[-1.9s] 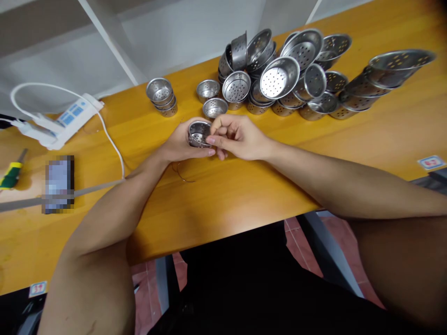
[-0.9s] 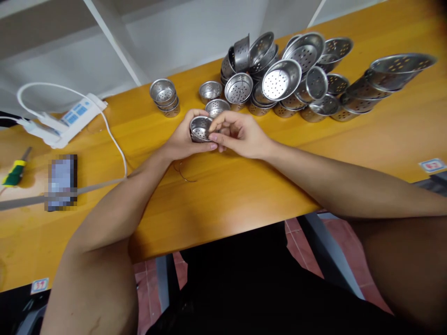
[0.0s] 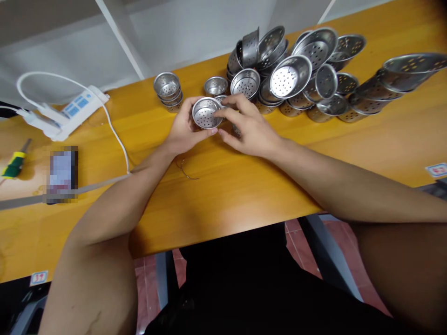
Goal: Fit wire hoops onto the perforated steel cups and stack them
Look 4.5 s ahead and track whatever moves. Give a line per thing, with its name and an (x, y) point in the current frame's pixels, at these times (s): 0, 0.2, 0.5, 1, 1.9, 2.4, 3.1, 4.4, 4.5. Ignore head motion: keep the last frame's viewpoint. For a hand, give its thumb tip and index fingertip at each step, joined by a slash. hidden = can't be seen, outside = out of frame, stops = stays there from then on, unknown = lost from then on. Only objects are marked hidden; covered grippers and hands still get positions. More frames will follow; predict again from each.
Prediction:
small perforated steel cup: (207, 114) (209, 114) (208, 115) (215, 101) (214, 73) (212, 82) stops
small perforated steel cup: (167, 87) (167, 87) (167, 87) (167, 87) (170, 89) (169, 92) (168, 98) (163, 94) (163, 95)
thin wire hoop: (187, 175) (187, 175) (187, 175) (187, 175) (187, 175) (187, 175) (184, 170) (208, 161) (207, 161)
left hand: (214, 138)/(206, 102) (215, 139)/(206, 103) (213, 140)/(207, 103) (214, 135)/(206, 98) (181, 106)/(153, 83) unknown
right hand: (214, 137)/(207, 117) (214, 134)/(209, 117) (215, 131)/(210, 122) (220, 123)/(210, 113) (221, 81)/(225, 71) (210, 96)/(211, 84) (190, 175)/(181, 165) (223, 163)/(218, 167) (221, 163)/(216, 165)

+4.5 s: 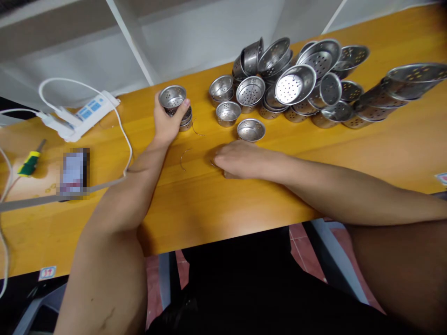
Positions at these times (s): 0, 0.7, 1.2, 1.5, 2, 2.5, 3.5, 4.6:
small perforated steel cup: (172, 100) (173, 99) (175, 100) (176, 100) (173, 100) (168, 95) (213, 129) (212, 123)
thin wire hoop: (213, 164) (207, 160) (204, 158) (226, 165) (225, 167) (222, 147) (226, 118) (229, 118)
left hand: (189, 99)/(173, 93) (190, 99)/(173, 95) (192, 104)/(178, 95) (189, 105)/(176, 94) (189, 105)/(175, 93) (185, 102)/(162, 87) (220, 153)/(217, 125) (220, 143)/(212, 108)

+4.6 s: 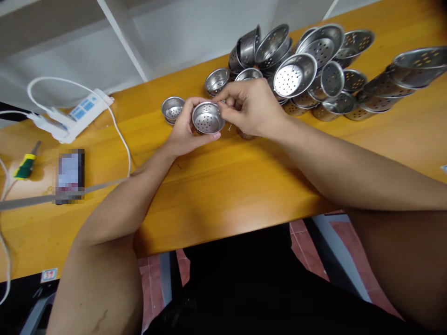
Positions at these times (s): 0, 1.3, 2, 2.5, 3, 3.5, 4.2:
thin wire hoop: (226, 114) (224, 113) (221, 117) (217, 119) (213, 124) (211, 119) (210, 120)
left hand: (216, 141)/(208, 104) (213, 144)/(212, 107) (215, 148)/(214, 108) (222, 142)/(213, 117) (214, 135)/(211, 125) (219, 145)/(213, 116) (219, 143)/(214, 117)
right hand: (205, 107)/(209, 108) (204, 116)/(219, 111) (202, 115)/(215, 113) (201, 116)/(212, 115) (207, 131)/(216, 121) (201, 129)/(220, 121) (201, 130)/(220, 123)

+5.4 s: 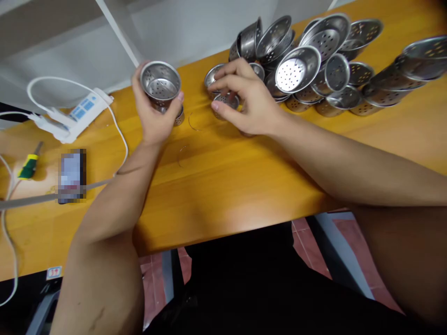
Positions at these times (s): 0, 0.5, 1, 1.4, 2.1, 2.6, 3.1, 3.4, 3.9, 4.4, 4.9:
small perforated steel cup: (161, 85) (138, 88) (160, 93) (168, 90) stops
small perforated steel cup: (179, 115) (179, 115) (179, 115) (175, 107) (170, 104) (171, 105) (172, 105) (172, 105) (172, 105) (172, 106) (163, 96)
thin wire hoop: (190, 123) (190, 123) (190, 123) (190, 123) (190, 123) (190, 123) (189, 162) (193, 166) (219, 171) (216, 169) (203, 143)
thin wire hoop: (178, 159) (178, 159) (178, 159) (178, 159) (178, 159) (178, 159) (178, 159) (190, 167) (205, 165) (217, 169) (220, 161)
left hand: (182, 101)/(151, 67) (153, 87)/(125, 87) (166, 99)/(154, 99) (178, 113)/(164, 92) (185, 115)/(168, 93) (187, 112)/(171, 95) (187, 110)/(173, 94) (188, 114)/(173, 95) (189, 114)/(174, 95) (188, 114)/(173, 96) (183, 105)/(161, 78)
right hand: (203, 115)/(193, 91) (207, 101)/(203, 94) (207, 105)/(209, 103) (214, 85)/(223, 90) (226, 124)/(229, 120) (203, 153)/(198, 146) (201, 153)/(180, 151) (199, 154)/(193, 156) (216, 151)/(213, 157) (226, 161)/(221, 160) (212, 143)/(211, 144)

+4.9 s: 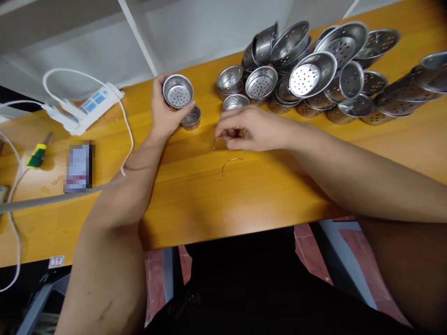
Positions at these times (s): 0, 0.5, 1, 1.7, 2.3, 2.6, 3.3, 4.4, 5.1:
small perforated steel cup: (178, 93) (219, 112) (215, 112) (219, 112) (222, 116) (221, 118) (218, 117) (213, 105) (156, 91)
thin wire hoop: (216, 140) (238, 87) (231, 98) (232, 101) (229, 111) (226, 119) (224, 115) hidden hidden
left hand: (194, 103)/(173, 76) (218, 138)/(215, 97) (223, 139)/(217, 99) (222, 138)/(218, 102) (230, 144)/(222, 103) (229, 137)/(224, 111) (227, 139)/(222, 109) (224, 127)/(214, 92) (161, 90)/(143, 83)
right hand: (221, 142)/(220, 143) (224, 87)/(235, 89) (218, 102)/(221, 102) (228, 106)/(224, 107) (218, 112)/(221, 111) (214, 110)/(226, 114) (217, 116)/(233, 113) (211, 125)/(206, 115) (211, 130)/(209, 101)

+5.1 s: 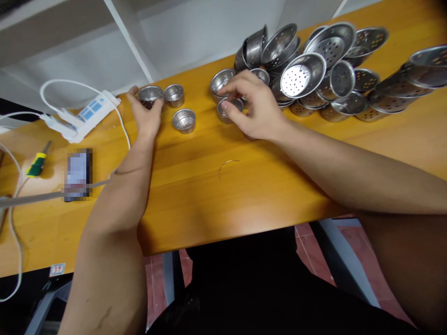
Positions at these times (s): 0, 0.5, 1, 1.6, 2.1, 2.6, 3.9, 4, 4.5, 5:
small perforated steel cup: (151, 97) (155, 101) (160, 108) stops
small perforated steel cup: (184, 121) (184, 121) (184, 121) (184, 121) (186, 117) (204, 119) (216, 122) (216, 122) (213, 123) (215, 126)
thin wire hoop: (224, 164) (224, 164) hidden hidden (226, 104) (225, 99) (226, 113) (224, 116) (219, 120) (218, 123)
right hand: (206, 134)/(203, 105) (231, 158)/(230, 161) unknown

